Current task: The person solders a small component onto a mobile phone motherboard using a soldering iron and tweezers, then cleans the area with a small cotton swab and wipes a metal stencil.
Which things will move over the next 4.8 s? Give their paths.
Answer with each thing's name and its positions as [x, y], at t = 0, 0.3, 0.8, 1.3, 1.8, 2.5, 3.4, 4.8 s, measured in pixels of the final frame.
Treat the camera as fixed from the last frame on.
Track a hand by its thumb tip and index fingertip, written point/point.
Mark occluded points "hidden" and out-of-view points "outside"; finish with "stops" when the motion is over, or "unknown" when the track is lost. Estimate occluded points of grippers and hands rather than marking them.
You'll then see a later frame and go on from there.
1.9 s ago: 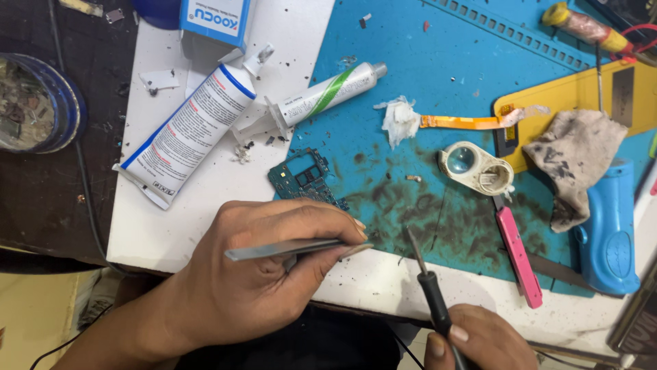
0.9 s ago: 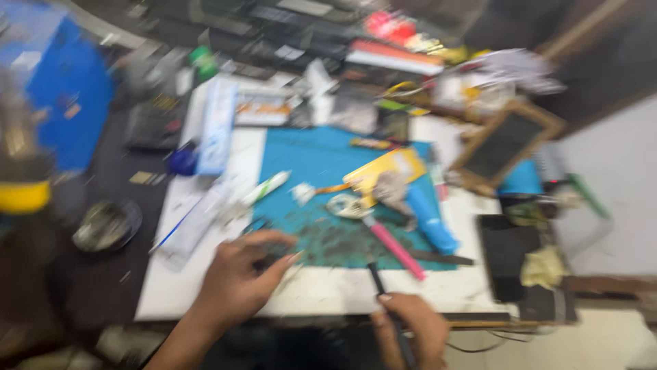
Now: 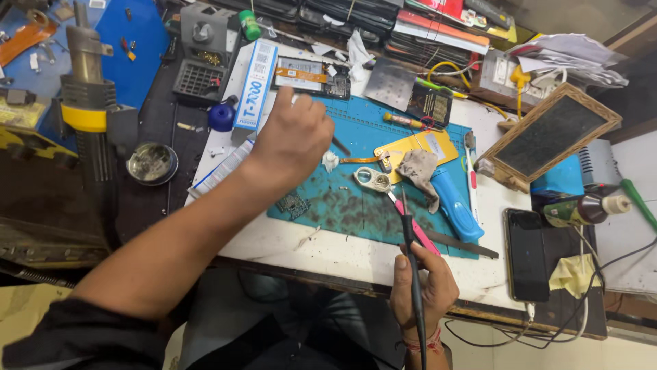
black-handled soldering iron: [413, 259] [412, 257] [421, 255] [412, 256] [415, 256] [414, 254] [410, 254] [346, 265]
metal tweezers: [326, 135] [324, 131] [298, 132] [305, 133] [338, 110] [294, 161] [291, 158] [271, 180]
tiny metal electronic component: [344, 188] [344, 188] [344, 188] [344, 188] [344, 188] [344, 188] [344, 188] [319, 219]
left hand: [320, 135]/[318, 137] [308, 150]/[314, 146] [299, 192]/[298, 178] [307, 149]/[295, 146] [328, 127]/[329, 114] [308, 169]/[306, 162] [306, 165]/[306, 163] [289, 196]/[288, 187]
right hand: [402, 256]/[415, 244] [402, 255]/[415, 241] [408, 255]/[414, 236] [398, 248]/[406, 235] [398, 251]/[409, 241] [396, 251]/[407, 239] [394, 253]/[404, 242] [342, 269]/[349, 260]

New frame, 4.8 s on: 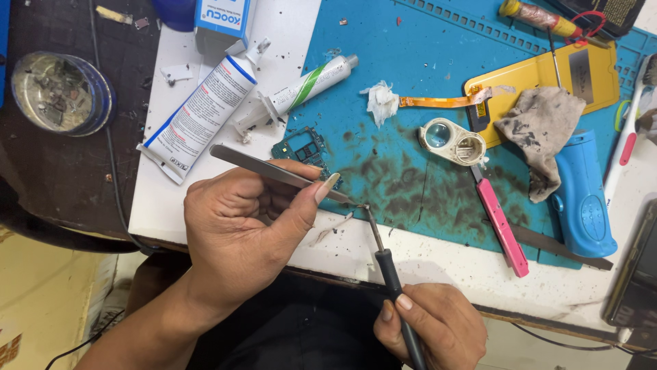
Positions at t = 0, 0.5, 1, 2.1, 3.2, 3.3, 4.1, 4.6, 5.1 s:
left hand: [319, 190]/[318, 171] [322, 192]/[319, 173] [323, 191]/[321, 175] [324, 194]/[323, 175] [326, 198]/[325, 180] [324, 196]/[323, 178] [324, 195]/[323, 176] [324, 194]/[323, 178] [323, 208]/[327, 181]

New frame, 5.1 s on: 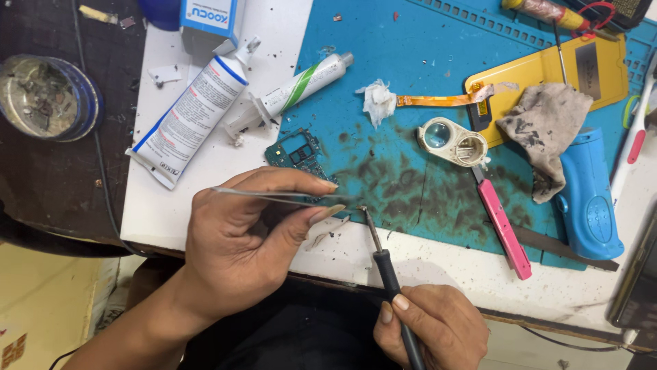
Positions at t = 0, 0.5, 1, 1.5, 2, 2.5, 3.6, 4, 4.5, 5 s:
metal tweezers: [282, 195] [289, 207] [290, 206] [288, 208] [287, 209] [286, 207] [277, 197] [276, 196] [285, 185] [287, 182]
left hand: [318, 212]/[322, 185] [318, 216]/[322, 194] [321, 215]/[325, 195] [321, 217]/[325, 196] [319, 216]/[323, 196] [317, 215]/[323, 195] [312, 204]/[311, 185] [311, 204]/[312, 188] [320, 201]/[319, 181] [320, 198]/[322, 178]

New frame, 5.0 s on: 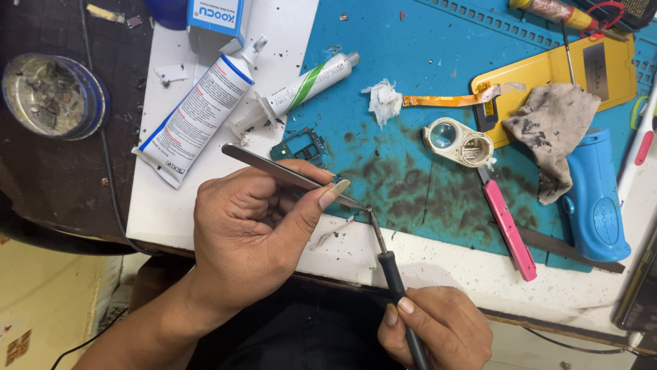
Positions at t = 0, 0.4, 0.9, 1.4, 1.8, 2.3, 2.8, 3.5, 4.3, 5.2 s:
metal tweezers: [294, 178] [291, 178] [293, 178] [295, 177] [293, 177] [291, 177] [296, 183] [270, 205] [277, 186] [275, 185]
tiny metal electronic component: [369, 210] [366, 209] [366, 208] [366, 208] [364, 208] [363, 207] [359, 206] [356, 205] [366, 208] [362, 210]
left hand: [327, 194]/[328, 175] [326, 193]/[325, 173] [327, 193]/[329, 174] [327, 193]/[329, 174] [327, 192]/[329, 173] [324, 192]/[326, 173] [330, 197]/[331, 180] [306, 209]/[300, 184] [314, 198]/[309, 179] [311, 199]/[311, 176]

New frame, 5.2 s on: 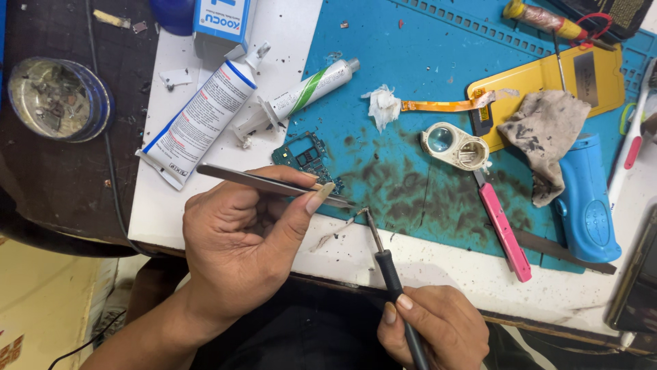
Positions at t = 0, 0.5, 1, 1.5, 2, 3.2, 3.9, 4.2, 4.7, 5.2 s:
metal tweezers: [277, 187] [306, 262] [308, 257] [306, 258] stops
left hand: [312, 200]/[312, 178] [341, 247]/[333, 227] stops

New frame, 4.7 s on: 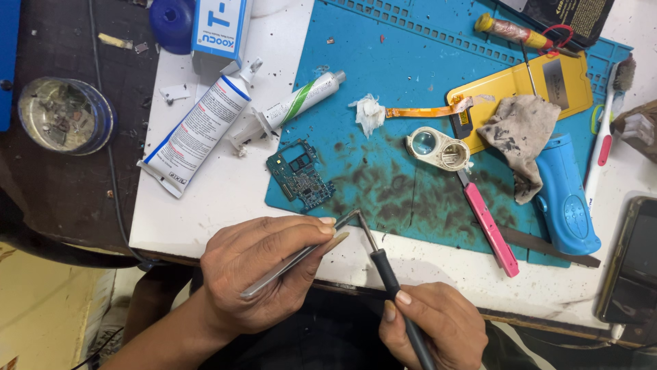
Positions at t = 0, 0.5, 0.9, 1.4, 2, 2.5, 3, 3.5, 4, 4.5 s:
black-handled soldering iron: [395, 291] [396, 292] [393, 290] [398, 289] [408, 287] [412, 290] [404, 289] stops
right hand: [389, 296]/[401, 292] [391, 297]/[401, 292] [389, 297]/[401, 292] [394, 300]/[406, 291] [407, 295]/[418, 284] [411, 299]/[422, 288] [401, 300]/[411, 289] [400, 302]/[412, 292] [398, 302]/[409, 293] [395, 304]/[409, 296]

